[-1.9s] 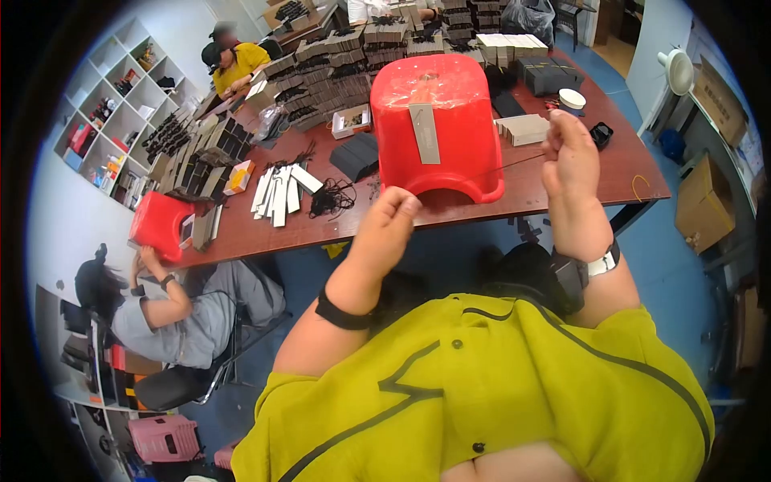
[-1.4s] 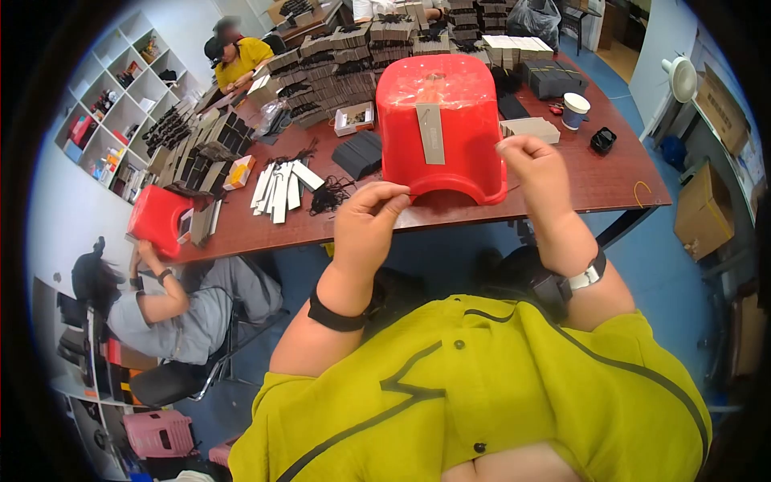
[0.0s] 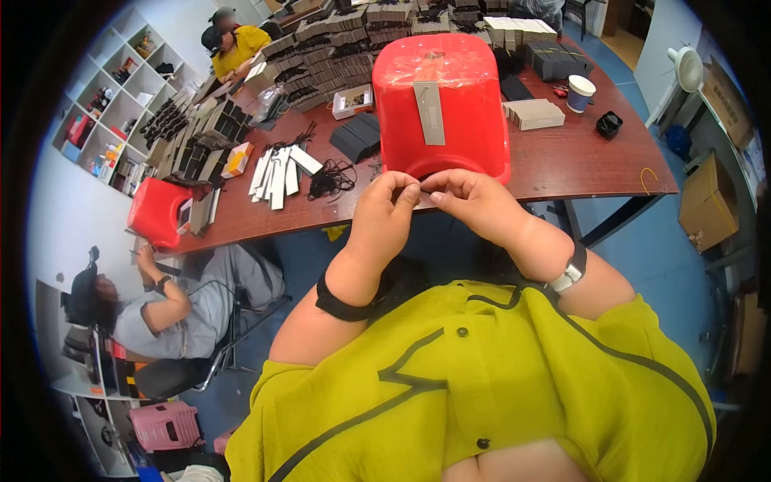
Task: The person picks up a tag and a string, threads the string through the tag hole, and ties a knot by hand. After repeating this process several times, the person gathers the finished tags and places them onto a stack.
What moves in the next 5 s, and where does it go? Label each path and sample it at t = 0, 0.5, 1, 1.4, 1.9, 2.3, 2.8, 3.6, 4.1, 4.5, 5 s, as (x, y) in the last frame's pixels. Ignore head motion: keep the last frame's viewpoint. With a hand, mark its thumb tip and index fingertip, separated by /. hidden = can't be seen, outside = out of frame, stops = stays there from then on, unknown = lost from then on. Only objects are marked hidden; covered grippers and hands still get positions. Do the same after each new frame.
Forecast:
black string: (425, 193) (428, 191) (429, 209) (436, 192) (433, 195) (432, 210) (429, 197) (435, 197) stops
left hand: (414, 188)/(413, 190) (420, 191)/(419, 186) (428, 215)/(430, 203) (429, 190)/(435, 192) (437, 204)/(431, 200) (427, 210)/(428, 199) (427, 203)/(428, 196) (428, 205)/(423, 192) (427, 208)/(421, 200) (431, 207)/(425, 199) (432, 208)/(429, 195)
right hand: (433, 191)/(426, 191) (441, 190)/(437, 192) (441, 216)/(441, 208) (442, 198)/(443, 194) (448, 183)/(440, 188) (444, 209)/(444, 211) (442, 203)/(440, 197) (446, 197)/(441, 194) (446, 202)/(439, 199) stops

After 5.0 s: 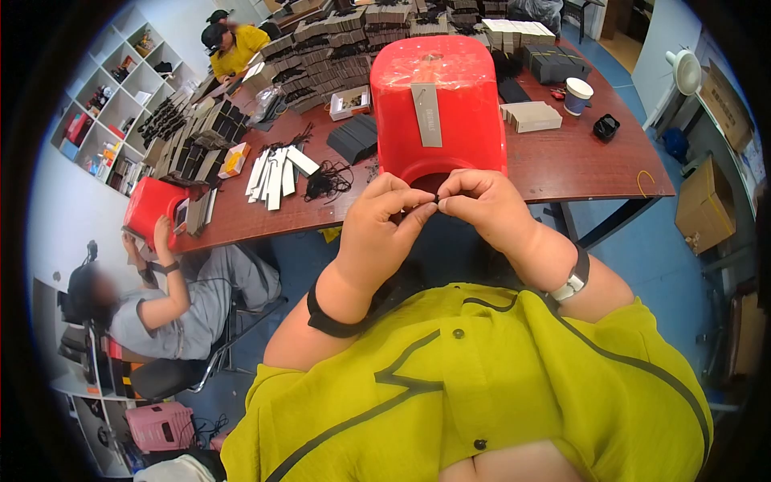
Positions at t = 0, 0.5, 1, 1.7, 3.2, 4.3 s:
black string: (436, 199) (422, 200) (388, 184) (402, 113) (415, 117) (484, 138)
grey and black tag pair: (426, 116) (426, 116) (426, 116) (426, 116) (408, 168) (439, 182)
left hand: (429, 209)/(426, 196) (410, 206)/(407, 205) (378, 180)/(383, 178) (373, 111)/(372, 112) (387, 134)/(399, 123) (449, 199)/(447, 174)
right hand: (443, 203)/(439, 203) (439, 207)/(436, 205) (448, 191)/(439, 173) (432, 103)/(444, 87) (440, 105)/(429, 104) (509, 101)/(503, 102)

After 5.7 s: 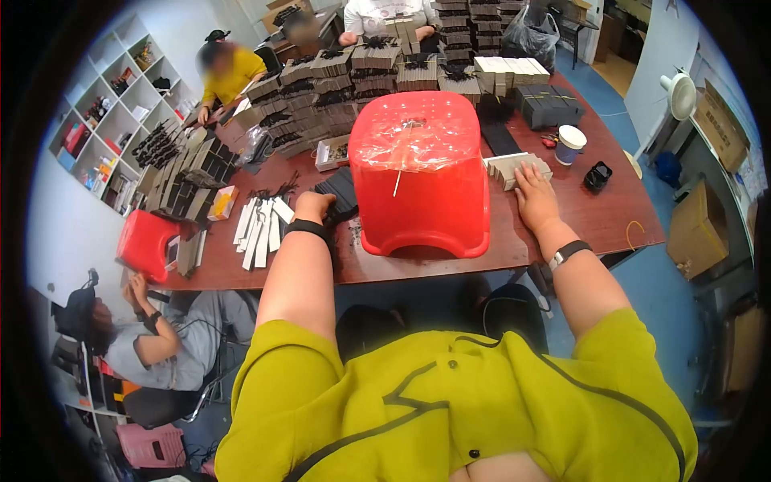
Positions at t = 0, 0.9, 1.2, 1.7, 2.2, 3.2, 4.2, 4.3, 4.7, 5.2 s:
bunch of black tags: (334, 193) (332, 196) (324, 215) (332, 245) (338, 239) (368, 233) (377, 223) (376, 224) (377, 216) (353, 215)
bunch of grey tags: hidden hidden hidden (511, 183) (514, 192) (498, 209) (459, 229) (465, 223) (444, 218) (481, 200)
single black tag: hidden hidden hidden hidden hidden hidden (390, 228) (391, 229) (392, 197) (392, 197)
single grey tag: hidden hidden hidden hidden hidden hidden (431, 233) (437, 225) (417, 227) (412, 197)
left hand: (333, 195)/(324, 205) (314, 189)/(312, 196) (311, 198)/(321, 193) (308, 220)/(342, 216) (324, 224)/(346, 224) (384, 234)/(383, 222) (394, 221)/(388, 203) (394, 221)/(386, 203) (394, 210)/(389, 204) (367, 203)/(355, 183)
right hand: (519, 190)/(517, 168) (528, 189)/(529, 166) (527, 190)/(527, 181) (524, 190)/(526, 182) (518, 194)/(520, 184) (487, 203)/(484, 191) (435, 234)/(439, 213) (441, 225)/(446, 203) (421, 220)/(427, 200) (462, 194)/(475, 177)

